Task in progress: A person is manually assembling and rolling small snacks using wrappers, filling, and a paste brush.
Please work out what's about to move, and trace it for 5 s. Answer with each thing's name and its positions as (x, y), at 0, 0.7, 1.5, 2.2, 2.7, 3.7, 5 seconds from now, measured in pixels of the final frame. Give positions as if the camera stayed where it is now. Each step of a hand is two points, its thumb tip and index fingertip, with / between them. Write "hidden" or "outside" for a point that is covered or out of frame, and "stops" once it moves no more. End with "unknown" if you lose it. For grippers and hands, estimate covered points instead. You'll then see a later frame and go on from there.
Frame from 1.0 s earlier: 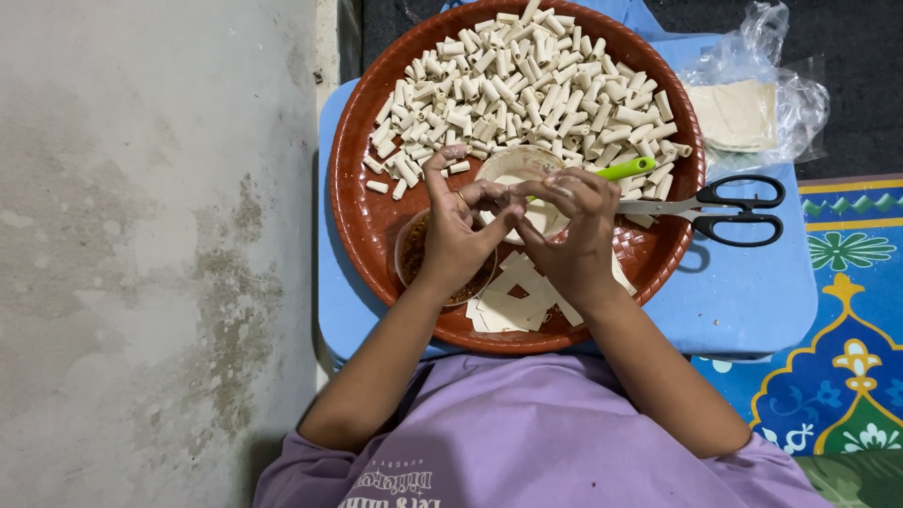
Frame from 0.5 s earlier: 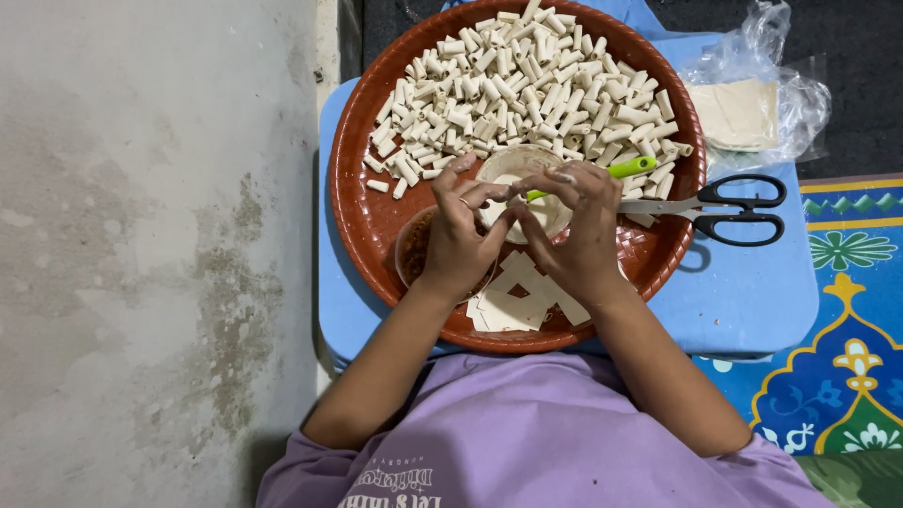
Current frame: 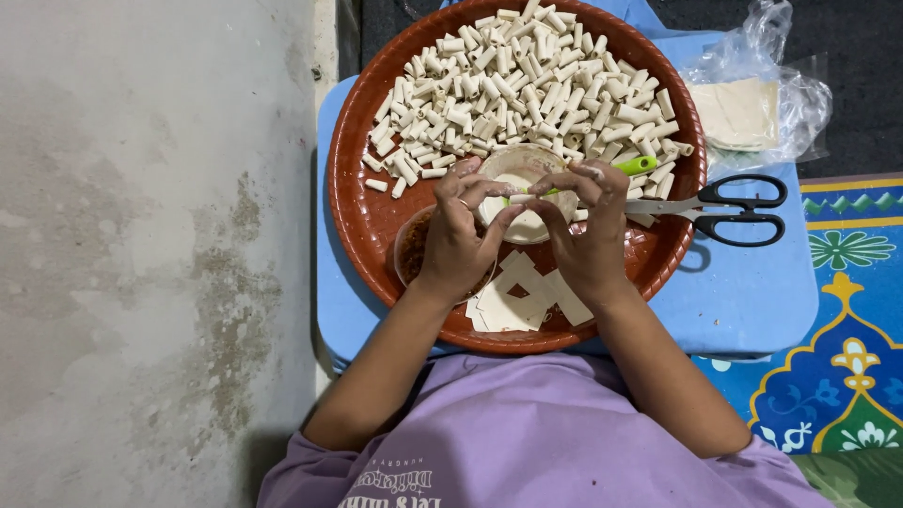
black-handled scissors: (697, 209) (697, 209) (697, 209) (697, 204) (674, 216) (698, 244) (666, 251)
left hand: (514, 208)/(474, 167) (509, 201)/(465, 158) (509, 211)/(471, 160) (512, 218)/(517, 197) (514, 219)/(521, 196) (520, 224)/(527, 205) (521, 223)/(530, 202)
right hand: (533, 199)/(566, 177) (533, 201)/(579, 168) (734, 188)/(850, 158) (758, 192)/(807, 163) (679, 207)/(726, 167) (630, 243)/(655, 223) (607, 252)/(630, 240)

